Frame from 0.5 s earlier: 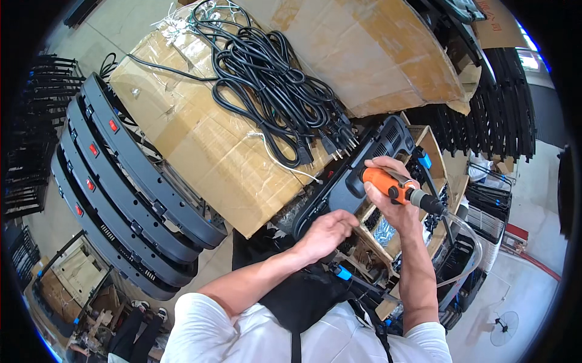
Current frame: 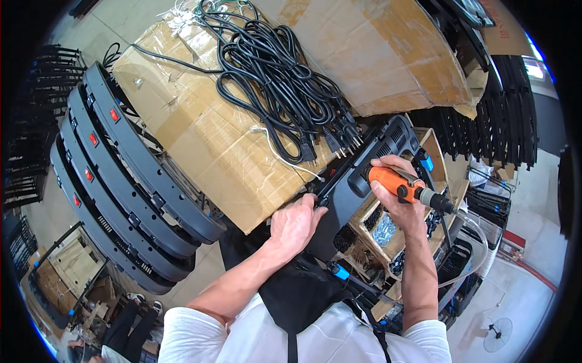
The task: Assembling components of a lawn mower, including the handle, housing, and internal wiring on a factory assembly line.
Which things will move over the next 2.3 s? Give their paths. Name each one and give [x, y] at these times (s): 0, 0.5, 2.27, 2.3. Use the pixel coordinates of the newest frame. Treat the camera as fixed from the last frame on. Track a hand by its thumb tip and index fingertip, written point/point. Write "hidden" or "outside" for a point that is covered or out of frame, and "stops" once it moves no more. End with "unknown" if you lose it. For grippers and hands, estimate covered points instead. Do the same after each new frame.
orange pneumatic screwdriver: [400, 186] [413, 187] [402, 241] [400, 240]
left hand: [323, 210]/[312, 202] [336, 214]/[321, 212] [361, 254]/[363, 256] [362, 255]/[364, 256]
right hand: [374, 186]/[382, 161] [387, 187]/[401, 163] [392, 236]/[403, 226] [390, 234]/[400, 224]

